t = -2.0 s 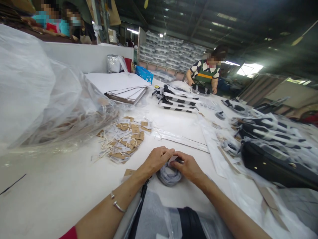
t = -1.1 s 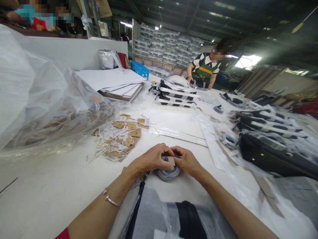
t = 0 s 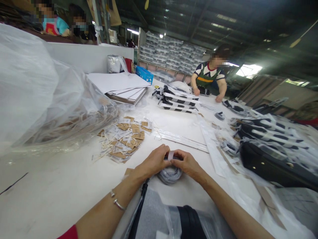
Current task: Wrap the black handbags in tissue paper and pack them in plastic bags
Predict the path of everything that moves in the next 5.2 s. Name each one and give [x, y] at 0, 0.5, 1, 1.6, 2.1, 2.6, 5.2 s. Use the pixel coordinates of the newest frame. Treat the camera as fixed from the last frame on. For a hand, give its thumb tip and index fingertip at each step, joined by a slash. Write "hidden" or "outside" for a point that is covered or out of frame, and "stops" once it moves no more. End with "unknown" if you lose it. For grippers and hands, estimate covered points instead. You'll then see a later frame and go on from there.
coiled strap in plastic wrap: [170, 172] [171, 172] [184, 184] hidden hidden hidden outside
white and brown paper strip: [170, 156] [167, 157] [188, 168] hidden hidden hidden hidden
left hand: [171, 161]/[169, 158] [169, 144]/[169, 152] [188, 173]/[192, 171] unknown
right hand: [171, 161]/[169, 156] [174, 159]/[171, 160] [196, 178]/[187, 179] unknown

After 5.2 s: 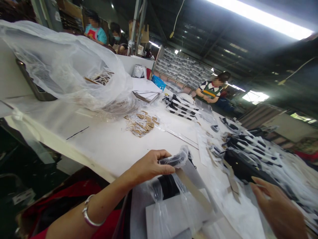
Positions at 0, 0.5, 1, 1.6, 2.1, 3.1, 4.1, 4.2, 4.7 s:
coiled strap in plastic wrap: [175, 160] [177, 162] [176, 164] [176, 166] [176, 167] [171, 168] [173, 167] stops
white and brown paper strip: [191, 187] [185, 183] [179, 193] [175, 177] [173, 163] [175, 178] [170, 170] [170, 170] [172, 168]
left hand: [176, 171]/[174, 165] [179, 176]/[178, 156] [176, 177]/[166, 143] [174, 182]/[162, 144] [177, 187]/[177, 161] [173, 179]/[173, 173] [171, 167]/[170, 170] [173, 170]/[171, 171] [172, 175]/[171, 169]
right hand: [253, 184]/[253, 181] [181, 174]/[176, 176] [176, 173]/[176, 170] [174, 179]/[173, 166] [182, 175]/[178, 168] [173, 168]/[171, 170] [185, 190]/[173, 185] [183, 191]/[171, 187] [182, 189]/[171, 184]

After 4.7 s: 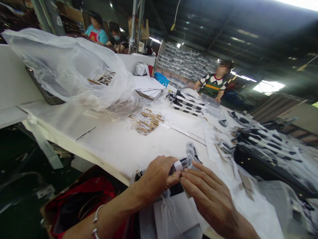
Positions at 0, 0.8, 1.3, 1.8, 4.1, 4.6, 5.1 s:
coiled strap in plastic wrap: [180, 165] [179, 175] [178, 175] [173, 175] hidden hidden [176, 170]
white and brown paper strip: [178, 167] [182, 181] hidden hidden hidden hidden [179, 179]
left hand: [179, 173]/[178, 167] [181, 195]/[184, 183] [181, 194]/[187, 172] [177, 190]/[180, 182] unknown
right hand: [190, 188]/[178, 183] [183, 184]/[188, 185] [183, 188]/[184, 195] [180, 184]/[183, 188] outside outside [295, 238]/[292, 235]

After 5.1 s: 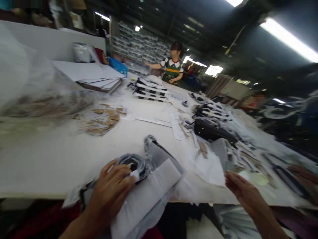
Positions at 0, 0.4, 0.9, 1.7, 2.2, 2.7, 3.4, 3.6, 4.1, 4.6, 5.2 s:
coiled strap in plastic wrap: [130, 167] [135, 172] [137, 173] [137, 173] [136, 174] [136, 175] [138, 174] [136, 171] [135, 168] [138, 141] [146, 131]
white and brown paper strip: [135, 176] [140, 182] [142, 184] [141, 184] [141, 185] [142, 184] [144, 185] [143, 183] [140, 181] [144, 133] [149, 126]
small piece of clear tape: hidden [137, 184] [132, 186] [129, 186] [130, 183] [131, 181] hidden hidden hidden hidden hidden
left hand: [130, 182]/[134, 184] [127, 192]/[134, 191] [129, 194]/[133, 191] [120, 192]/[126, 190] [124, 193]/[128, 191] [123, 191]/[131, 185] [124, 189]/[130, 186] [125, 187]/[129, 186] [123, 179]/[127, 177] [97, 164]/[97, 150] [119, 138]/[126, 130]
right hand: [226, 176]/[225, 175] [135, 179]/[138, 165] [127, 179]/[137, 182] [126, 184]/[137, 185] [128, 181]/[139, 188] [131, 182]/[142, 195] [137, 187]/[136, 183] [133, 180]/[128, 180] [134, 177]/[131, 174] [127, 145]/[128, 138] [145, 114]/[142, 125]

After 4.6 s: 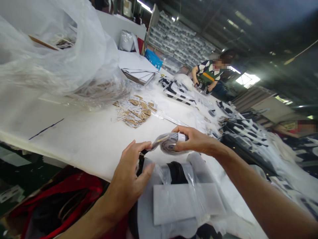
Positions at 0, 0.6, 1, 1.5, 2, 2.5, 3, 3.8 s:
coiled strap in plastic wrap: [173, 143] [182, 135] [185, 144] [171, 135] stops
black handbag wrapped in tissue: [179, 196] [179, 196] [179, 196] [179, 196] [180, 175] [183, 181] [186, 175] [177, 172]
white and brown paper strip: [181, 137] [185, 130] [181, 131] [177, 132] [172, 133] stops
left hand: [149, 161]/[150, 147] [166, 138]/[177, 133] [188, 138]/[188, 135] [178, 122]/[178, 123] [153, 178]/[160, 153] [143, 157]/[144, 148] [158, 153]/[156, 152] [171, 165]/[171, 152]
right hand: [174, 148]/[171, 139] [187, 118]/[178, 128] [190, 117]/[185, 136] [188, 118]/[181, 127] [197, 173]/[197, 160] [227, 178]/[216, 174] [218, 185]/[210, 182] [193, 199]/[201, 176]

